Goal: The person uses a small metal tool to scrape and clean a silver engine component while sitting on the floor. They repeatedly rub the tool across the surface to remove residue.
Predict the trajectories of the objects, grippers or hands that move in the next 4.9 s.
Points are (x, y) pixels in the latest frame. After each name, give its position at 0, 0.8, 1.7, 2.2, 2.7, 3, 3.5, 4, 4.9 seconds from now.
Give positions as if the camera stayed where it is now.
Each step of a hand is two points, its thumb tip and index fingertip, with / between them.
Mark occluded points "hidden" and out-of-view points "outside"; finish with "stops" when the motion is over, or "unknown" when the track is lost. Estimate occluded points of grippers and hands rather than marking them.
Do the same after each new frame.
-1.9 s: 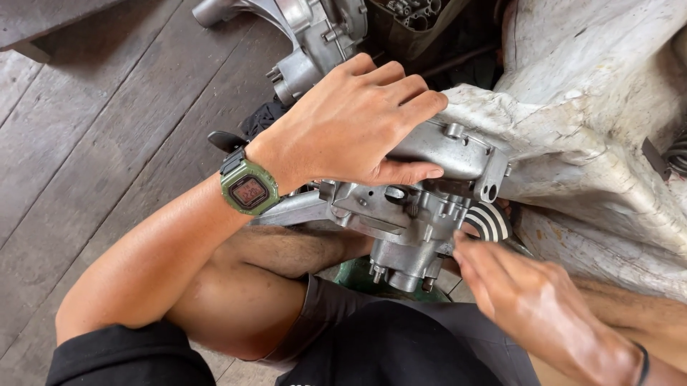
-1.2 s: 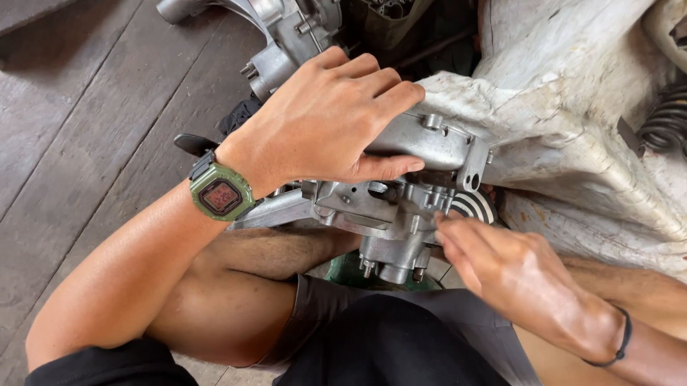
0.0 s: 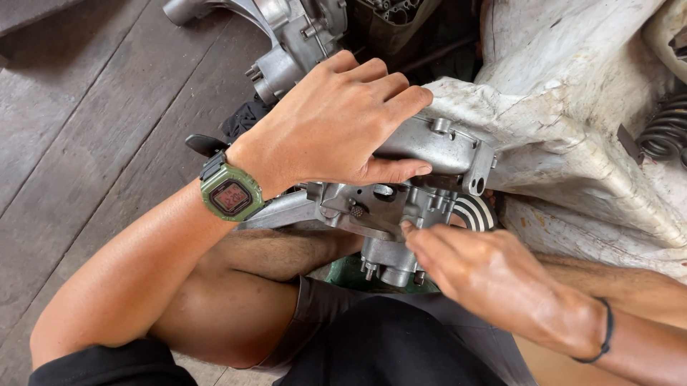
small metal wire brush: (391, 220) (397, 215) (367, 211) (427, 226) (422, 225) (422, 221) (432, 219) (438, 204) (427, 217)
right hand: (421, 256)/(407, 231) (429, 246)/(419, 231) (418, 243)/(386, 216) (471, 261)/(461, 242) (450, 252)/(452, 236) (463, 242)/(438, 215) (493, 235)/(443, 224) (486, 235)/(452, 204) (460, 246)/(443, 219)

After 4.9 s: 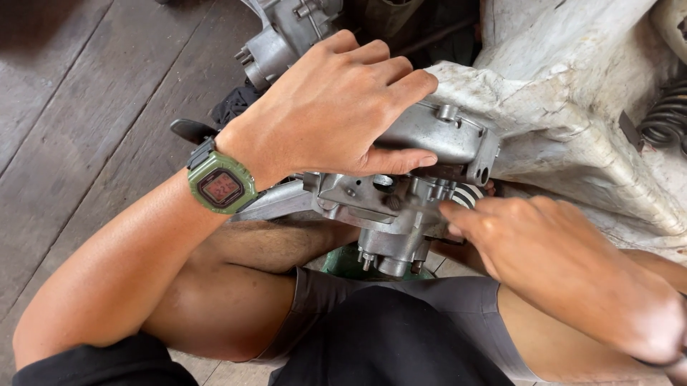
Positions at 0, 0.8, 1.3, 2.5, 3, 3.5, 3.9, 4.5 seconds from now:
small metal wire brush: (427, 207) (400, 215) (402, 215) (369, 213) (368, 214) (379, 215) (404, 216) (416, 221)
right hand: (461, 237)/(443, 209) (442, 233)/(421, 225) (468, 238)/(422, 211) (429, 202)/(393, 199) (431, 214)/(390, 204) (431, 223)/(402, 202) (446, 227)/(413, 203) (453, 244)/(430, 217)

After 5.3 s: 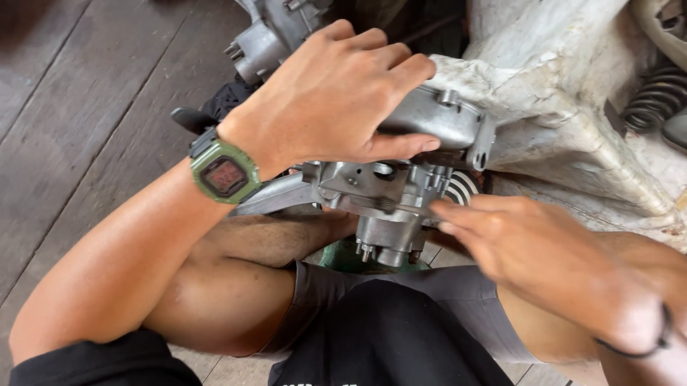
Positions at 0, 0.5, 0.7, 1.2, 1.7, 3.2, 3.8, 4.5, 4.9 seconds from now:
small metal wire brush: (421, 211) (397, 206) (422, 217) (408, 211) (388, 208) (392, 211) (398, 212) (414, 207) (398, 203)
right hand: (451, 233)/(430, 207) (421, 225)/(404, 200) (449, 235)/(433, 213) (437, 234)/(419, 208) (420, 233)/(399, 203) (448, 241)/(407, 202) (437, 245)/(411, 206) (444, 230)/(423, 205) (429, 225)/(411, 198)

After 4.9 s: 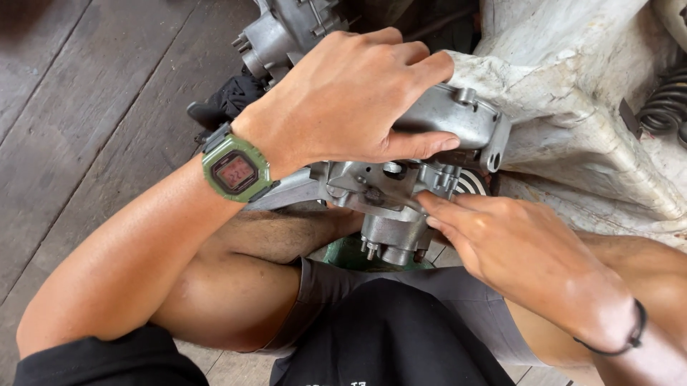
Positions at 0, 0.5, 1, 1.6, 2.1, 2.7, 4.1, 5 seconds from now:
small metal wire brush: (409, 203) (437, 198) (426, 200) (415, 200) (399, 198) (398, 198) (424, 203) (439, 186)
right hand: (440, 226)/(421, 197) (467, 212)/(452, 193) (473, 222)/(427, 200) (452, 225)/(415, 197) (436, 222)/(399, 191) (437, 223)/(403, 188) (465, 236)/(431, 199) (483, 220)/(443, 185)

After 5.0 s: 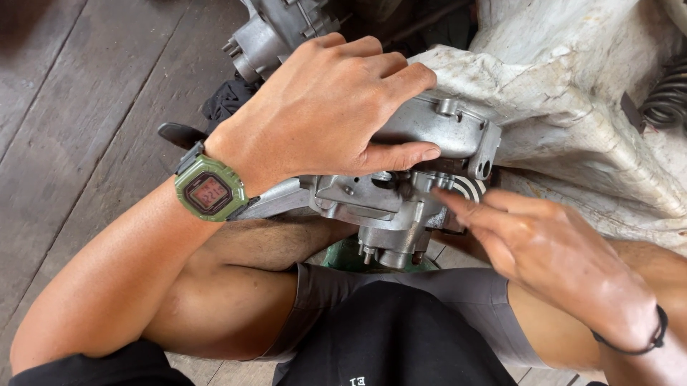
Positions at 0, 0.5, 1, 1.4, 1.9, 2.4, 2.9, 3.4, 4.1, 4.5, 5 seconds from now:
small metal wire brush: (430, 194) (388, 206) (384, 204) (384, 196) (391, 188) (377, 206) (382, 180) (381, 179) (380, 191) (384, 186) (375, 187)
right hand: (476, 229)/(434, 194) (434, 239)/(393, 202) (431, 239)/(390, 202) (435, 234)/(392, 196) (451, 227)/(401, 186) (444, 250)/(389, 202) (434, 231)/(392, 183) (430, 229)/(392, 179) (434, 245)/(399, 206) (440, 238)/(395, 187) (418, 239)/(385, 187)

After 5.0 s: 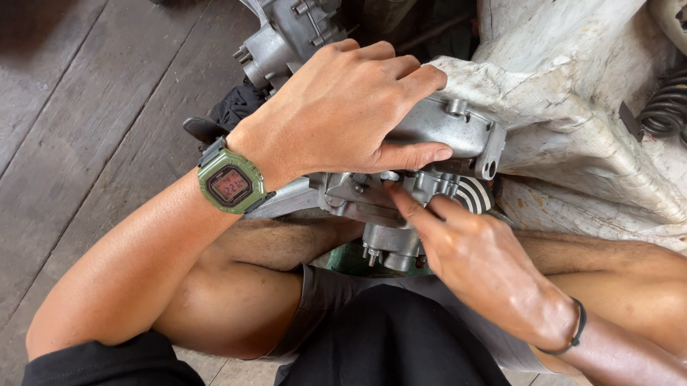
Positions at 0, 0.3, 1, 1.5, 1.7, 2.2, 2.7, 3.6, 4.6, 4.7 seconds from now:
small metal wire brush: (384, 186) (396, 173) (393, 205) (408, 199) (417, 194) (428, 208) (421, 208) (420, 193) (423, 207) (433, 190)
silver engine casing: (399, 178) (398, 177) (401, 177) (401, 178) (403, 177) (404, 177) (406, 178) (415, 183) (422, 183) (420, 183)
left hand: (451, 156)/(422, 90) (449, 155)/(423, 88) (449, 152)/(424, 87) (449, 153)/(426, 88) (447, 154)/(427, 87) (446, 152)/(427, 85) (448, 151)/(428, 86) (436, 143)/(436, 77) (444, 134)/(433, 73) (438, 134)/(434, 73)
right hand: (427, 236)/(395, 185) (446, 225)/(412, 191) (443, 252)/(400, 204) (450, 238)/(413, 197) (453, 232)/(426, 193) (465, 242)/(433, 209) (462, 241)/(428, 204) (462, 228)/(432, 195) (482, 232)/(428, 198) (505, 219)/(436, 183)

